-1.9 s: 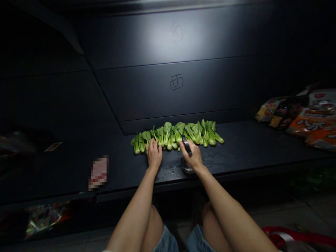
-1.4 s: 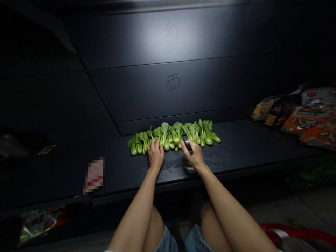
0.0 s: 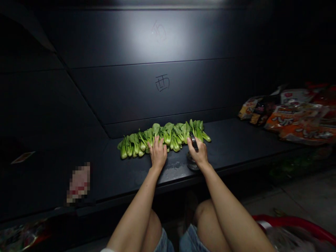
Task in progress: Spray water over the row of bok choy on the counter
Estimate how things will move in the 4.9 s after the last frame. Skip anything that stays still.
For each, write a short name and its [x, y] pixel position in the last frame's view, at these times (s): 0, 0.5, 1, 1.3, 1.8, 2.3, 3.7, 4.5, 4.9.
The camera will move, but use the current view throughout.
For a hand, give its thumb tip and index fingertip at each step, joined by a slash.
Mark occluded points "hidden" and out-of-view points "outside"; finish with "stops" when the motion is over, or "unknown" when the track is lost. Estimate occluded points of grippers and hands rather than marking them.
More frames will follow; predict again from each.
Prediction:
clear spray bottle with black nozzle: [194, 153] [193, 153] [190, 154] [187, 155] [188, 159] [180, 162] [157, 164] [151, 162] [151, 161]
left hand: [164, 145]/[164, 138] [169, 143]/[169, 137] [169, 141]/[168, 135] [165, 142]/[164, 135] [164, 144]/[164, 137] [158, 147]/[157, 140] [141, 151]/[140, 144] [136, 153]/[134, 146] [135, 155]/[132, 148]
right hand: [188, 138]/[189, 145] [187, 139]/[188, 144] [183, 141]/[183, 145] [180, 142]/[180, 147] [179, 145]/[181, 151] [171, 149]/[173, 155] [146, 153]/[149, 157] [140, 150]/[144, 155] [140, 151]/[143, 155]

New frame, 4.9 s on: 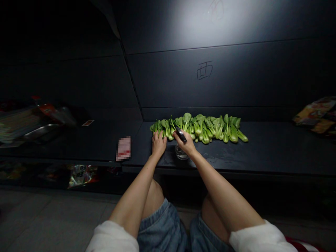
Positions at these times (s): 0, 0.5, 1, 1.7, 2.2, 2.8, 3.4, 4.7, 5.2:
clear spray bottle with black nozzle: [182, 145] [179, 148] [177, 148] [175, 148] [175, 148] [183, 148] [183, 148] [188, 147] [193, 147]
right hand: [174, 133]/[175, 138] [167, 136]/[169, 140] [164, 137]/[168, 142] [161, 140]/[164, 142] [161, 139]/[164, 141] [172, 136]/[174, 141] [171, 137]/[175, 142] [179, 135]/[182, 141] [185, 134]/[187, 139]

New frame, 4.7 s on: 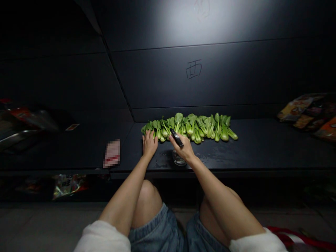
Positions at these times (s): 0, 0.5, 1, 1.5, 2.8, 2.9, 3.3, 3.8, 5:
clear spray bottle with black nozzle: [179, 149] [184, 149] [186, 148] [189, 148] [197, 148] [198, 146] [202, 145] [202, 145] [207, 146]
left hand: [156, 137]/[155, 131] [172, 137]/[170, 129] [172, 136]/[170, 127] [172, 137]/[172, 129] [174, 135]/[175, 128] [177, 135]/[178, 127] [190, 134]/[191, 127] [187, 133]/[186, 125] [188, 135]/[190, 127]
right hand: [170, 136]/[173, 142] [176, 135]/[178, 141] [178, 134]/[179, 139] [182, 133]/[183, 140] [190, 132]/[191, 138] [192, 132]/[192, 137] [195, 132]/[194, 134] [194, 131]/[194, 136] [199, 131]/[199, 137]

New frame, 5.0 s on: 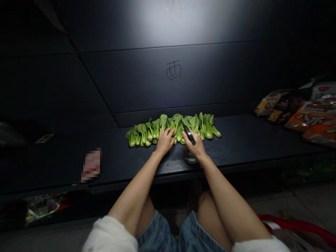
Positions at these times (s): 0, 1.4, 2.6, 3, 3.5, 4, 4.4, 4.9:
clear spray bottle with black nozzle: [191, 147] [203, 146] [194, 149] [187, 150] [180, 150] [172, 151] [168, 151] [164, 153]
left hand: [174, 137]/[175, 129] [178, 135]/[179, 129] [169, 134]/[171, 127] [161, 136]/[161, 129] [158, 137]/[156, 130] [154, 138]/[151, 130] [148, 138]/[146, 132] [142, 141]/[140, 135]
right hand: [182, 132]/[184, 139] [199, 130]/[198, 137] [187, 135]/[188, 140] [177, 137]/[179, 143] [170, 138]/[172, 143] [160, 140]/[163, 144] [155, 140]/[159, 143] [149, 144]/[153, 145]

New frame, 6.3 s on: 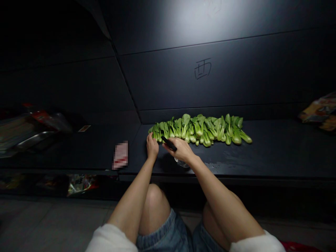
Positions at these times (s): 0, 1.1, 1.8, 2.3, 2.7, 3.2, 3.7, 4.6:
clear spray bottle with black nozzle: [178, 154] [177, 154] [191, 153] [202, 152] [207, 152] [214, 152] [221, 151] [231, 152]
left hand: [153, 139]/[153, 132] [148, 137]/[148, 132] [162, 135]/[161, 129] [182, 139]/[180, 130] [183, 139]/[184, 131] [183, 139]/[184, 131] [183, 138]/[184, 131] [208, 145]/[207, 131]
right hand: [163, 146]/[167, 145] [162, 147]/[165, 146] [179, 140]/[181, 145] [192, 137]/[194, 144] [198, 135]/[200, 142] [206, 134]/[207, 142] [215, 134]/[215, 142] [228, 133]/[224, 139]

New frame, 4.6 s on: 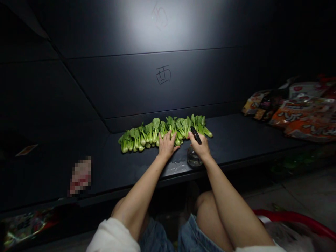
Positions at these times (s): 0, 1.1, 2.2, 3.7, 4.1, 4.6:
clear spray bottle with black nozzle: [195, 149] [201, 148] [185, 154] [165, 155] [160, 155] [156, 155]
left hand: [179, 146]/[176, 133] [171, 142]/[169, 132] [155, 143]/[152, 134] [136, 145]/[132, 139] stops
right hand: [190, 132]/[189, 138] [196, 132]/[195, 139] [177, 139]/[179, 145] [152, 143]/[155, 146] [147, 144]/[151, 147] [142, 147]/[146, 147]

